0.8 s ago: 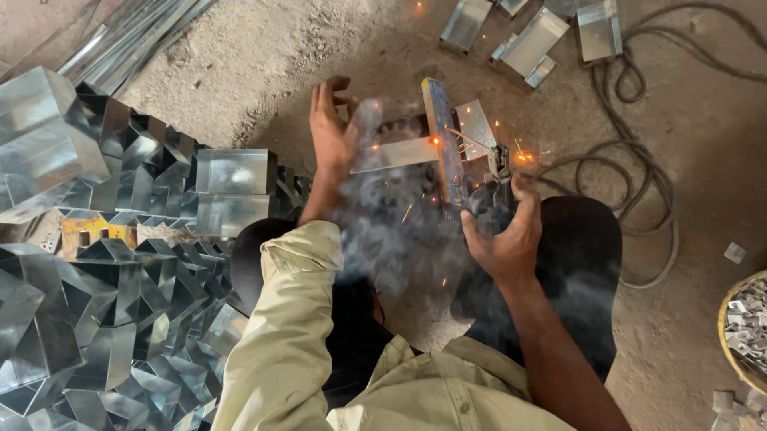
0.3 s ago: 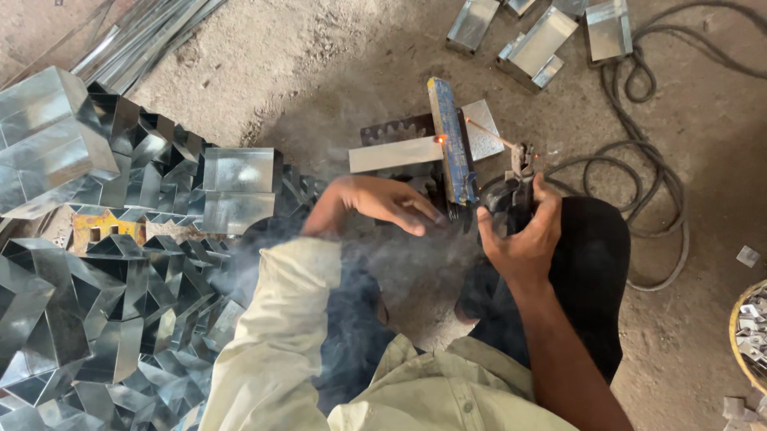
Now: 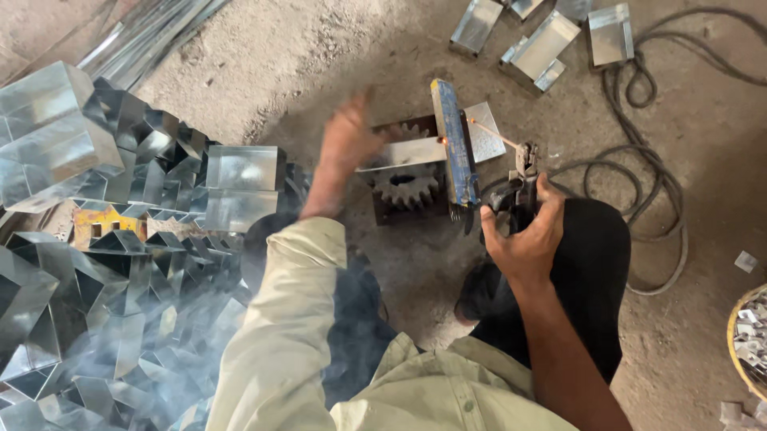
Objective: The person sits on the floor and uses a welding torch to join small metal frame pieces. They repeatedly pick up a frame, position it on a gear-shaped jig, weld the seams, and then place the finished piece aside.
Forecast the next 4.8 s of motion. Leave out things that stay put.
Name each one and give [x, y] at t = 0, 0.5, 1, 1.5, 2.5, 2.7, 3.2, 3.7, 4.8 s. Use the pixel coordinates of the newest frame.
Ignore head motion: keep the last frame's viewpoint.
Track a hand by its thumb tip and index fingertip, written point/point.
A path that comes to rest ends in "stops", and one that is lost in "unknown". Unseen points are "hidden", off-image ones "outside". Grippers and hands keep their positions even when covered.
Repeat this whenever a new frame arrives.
welding electrode holder with rod: [525, 186] [523, 187] [520, 185] [509, 181] [494, 175] [493, 180] [491, 180] [489, 182] [506, 180]
rectangular sheet metal frame: [400, 153] [400, 152] [390, 136] [398, 129] [390, 123] [390, 128] stops
left hand: [395, 135]/[374, 86] [410, 171]/[405, 125] [398, 122]/[381, 116] [394, 130]/[378, 129] [336, 115]/[331, 115] [331, 113]/[330, 116] [340, 122]/[339, 122] [345, 123]/[341, 122] [338, 122]/[334, 125]
right hand: [483, 207]/[539, 179] [483, 209]/[539, 179] [481, 209]/[535, 177] [474, 210]/[524, 175] [462, 201]/[509, 169] [464, 208]/[508, 171] [461, 210]/[505, 173] [463, 209]/[504, 172] [471, 203]/[519, 175]

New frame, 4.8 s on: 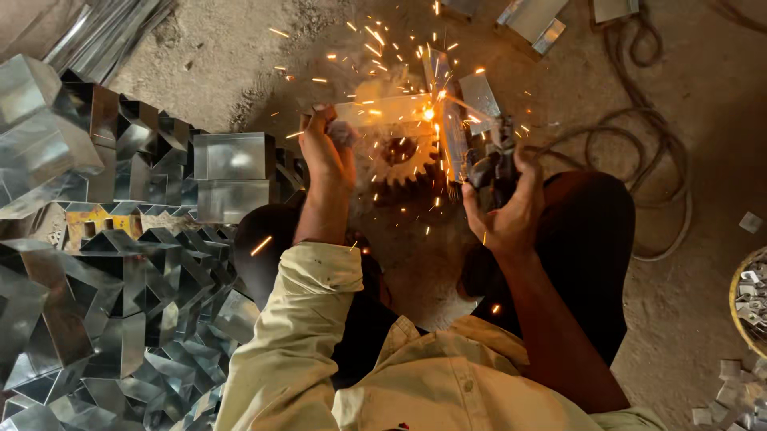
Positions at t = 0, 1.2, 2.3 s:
welding electrode holder with rod: [501, 159] [501, 158] [483, 161]
rectangular sheet metal frame: [381, 115] [384, 122] [398, 127]
left hand: [325, 109]/[321, 112] [394, 151]/[399, 145] [371, 97]/[372, 89]

